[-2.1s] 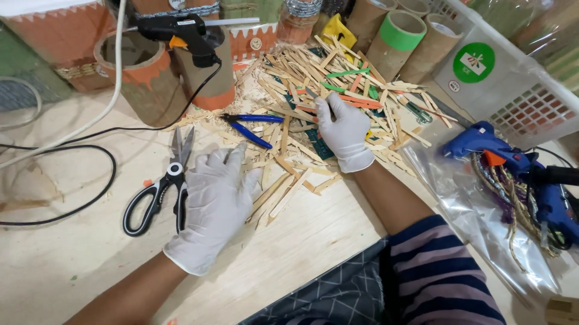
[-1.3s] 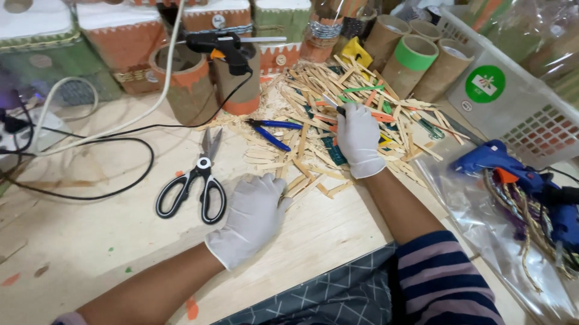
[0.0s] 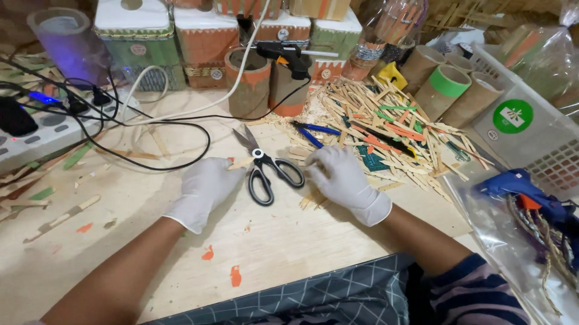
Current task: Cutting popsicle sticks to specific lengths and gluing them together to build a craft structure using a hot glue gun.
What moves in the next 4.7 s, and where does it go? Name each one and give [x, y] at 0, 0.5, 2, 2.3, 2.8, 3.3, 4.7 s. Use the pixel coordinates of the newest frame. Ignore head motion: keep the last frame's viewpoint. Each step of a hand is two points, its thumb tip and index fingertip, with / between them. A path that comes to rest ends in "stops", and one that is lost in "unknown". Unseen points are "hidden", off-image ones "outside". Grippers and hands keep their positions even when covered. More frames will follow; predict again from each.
black and white scissors: [260, 157] [256, 159] [269, 161] [265, 168] [264, 169] [263, 173] [266, 178]
pointed wooden popsicle stick: [240, 164] [231, 139] [225, 114] [249, 121] [252, 123] [249, 125] [252, 133]
left hand: [243, 169]/[236, 167] [226, 151]/[235, 154] [229, 148]/[211, 131] [242, 156]/[232, 147] [238, 149]/[238, 148] [243, 159]/[246, 168] [250, 173]/[245, 185]
right hand: [309, 169]/[311, 163] [264, 187]/[284, 172] [268, 186]/[284, 171] [262, 204]/[280, 188] [261, 201]/[270, 194] [256, 206]/[266, 197] [266, 203]/[275, 199]

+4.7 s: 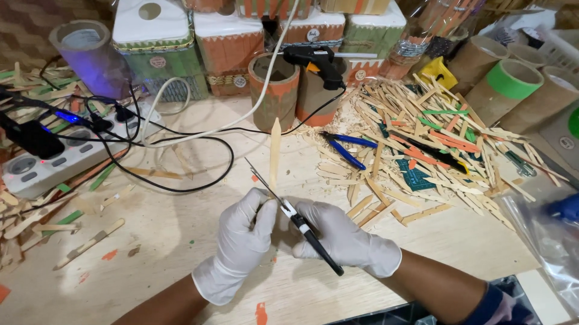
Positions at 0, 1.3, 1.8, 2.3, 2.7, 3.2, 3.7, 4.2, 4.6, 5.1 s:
black and white scissors: [291, 211] [293, 214] [292, 216] [286, 210] [290, 211] [292, 212] [292, 213] [292, 211] [291, 205] [300, 191]
pointed wooden popsicle stick: [275, 157] [278, 159] [274, 162] [264, 152] [265, 152] [278, 159] [276, 159] [275, 158] [252, 141] [282, 165]
left hand: [273, 203]/[268, 218] [275, 204]/[268, 227] [275, 206]/[267, 230] [265, 196]/[262, 219] [263, 196]/[263, 215] [272, 202]/[268, 224] [274, 203]/[273, 222] [274, 201]/[272, 222] [258, 184]/[261, 203] [275, 197]/[274, 215]
right hand: [292, 250]/[301, 235] [285, 247]/[293, 233] [287, 246]/[289, 229] [286, 246]/[289, 227] [288, 249]/[286, 225] [293, 250]/[297, 237] [294, 251]/[301, 236] [287, 246]/[287, 215] [287, 243]/[297, 227] [302, 227]/[309, 221]

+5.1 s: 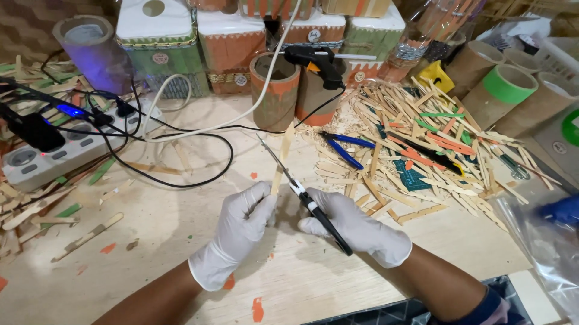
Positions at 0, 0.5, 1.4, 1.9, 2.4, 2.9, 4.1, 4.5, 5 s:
black and white scissors: [299, 190] [307, 180] [320, 180] [318, 181] [313, 182] [318, 182] [320, 184] stops
pointed wooden popsicle stick: [282, 162] [296, 144] [309, 144] [308, 143] [296, 133] [307, 143] [311, 148] stops
left hand: [275, 194]/[273, 212] [289, 163]/[289, 173] [300, 168]/[292, 186] [297, 167]/[294, 182] [286, 159]/[289, 171] [296, 166]/[300, 170] [299, 169]/[303, 173] [298, 172]/[302, 177] [295, 174]/[289, 194]
right hand: [300, 225]/[307, 219] [302, 217]/[313, 206] [321, 217]/[325, 206] [316, 213]/[327, 210] [306, 218]/[317, 209] [314, 220]/[321, 210] [318, 224]/[324, 218] [318, 217]/[331, 216] [311, 212]/[327, 216]

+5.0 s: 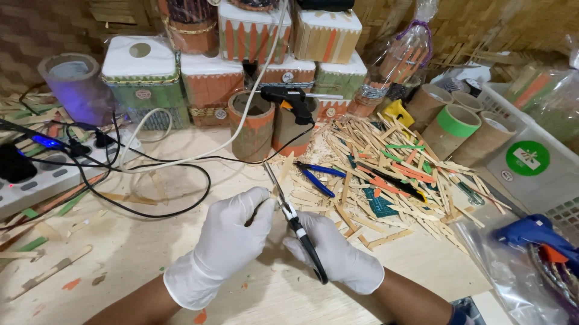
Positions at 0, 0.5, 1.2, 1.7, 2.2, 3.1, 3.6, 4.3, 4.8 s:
black and white scissors: [290, 213] [294, 200] [292, 203] [295, 204] [297, 207] [293, 206] [294, 210] stops
pointed wooden popsicle stick: [280, 179] [267, 167] [275, 184] [276, 188] [276, 193] [276, 190] [277, 192] stops
left hand: [266, 201]/[261, 220] [255, 187]/[258, 201] [274, 194]/[272, 203] [276, 197]/[277, 204] [277, 198]/[271, 218] [275, 197]/[278, 201] [275, 198]/[277, 214] stops
right hand: [283, 238]/[300, 241] [289, 237]/[296, 228] [287, 239]/[292, 230] [288, 239]/[295, 230] [291, 236]/[300, 235] [284, 241]/[294, 232] [286, 248]/[296, 235] [293, 251]/[295, 238] [288, 238]/[305, 238]

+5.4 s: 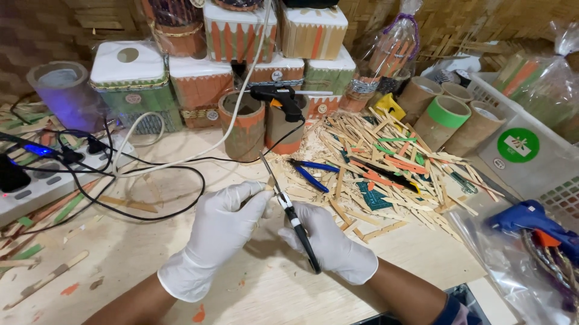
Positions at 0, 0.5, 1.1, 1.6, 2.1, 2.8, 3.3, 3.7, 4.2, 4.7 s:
black and white scissors: [286, 203] [300, 185] [309, 151] [299, 164] [291, 180] [311, 165] [295, 176] [293, 174] [274, 193] [271, 200]
pointed wooden popsicle stick: [269, 186] [276, 166] [268, 185] [262, 199] [258, 201] [254, 175] [251, 163] [246, 156] [237, 138] [266, 154]
left hand: [267, 193]/[271, 205] [274, 183]/[272, 173] [272, 182]/[270, 174] [254, 205]/[252, 199] [254, 206]/[253, 200] [279, 202]/[274, 188] [256, 189]/[258, 182] [255, 188]/[248, 176] [244, 177]/[238, 167] [259, 193]/[254, 184]
right hand: [279, 230]/[295, 230] [300, 217]/[306, 210] [305, 178]/[307, 172] [282, 195]/[294, 182] [278, 207]/[287, 193] [276, 195]/[287, 188] [270, 201]/[279, 195] [273, 199]/[279, 197] [270, 227]/[274, 224] [266, 234]/[273, 224]

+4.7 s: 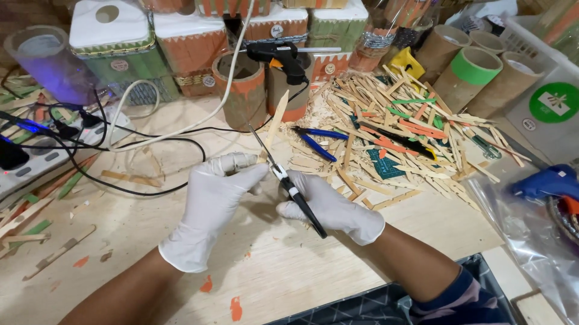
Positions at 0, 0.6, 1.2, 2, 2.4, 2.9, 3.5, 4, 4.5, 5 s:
left hand: [269, 168]/[263, 159] [272, 170]/[266, 158] [271, 173]/[265, 162] [271, 173]/[265, 162] [270, 172]/[265, 164] [269, 175]/[263, 174] [268, 169]/[264, 166] [265, 166]/[262, 159] [268, 169]/[266, 163] [268, 164]/[266, 158]

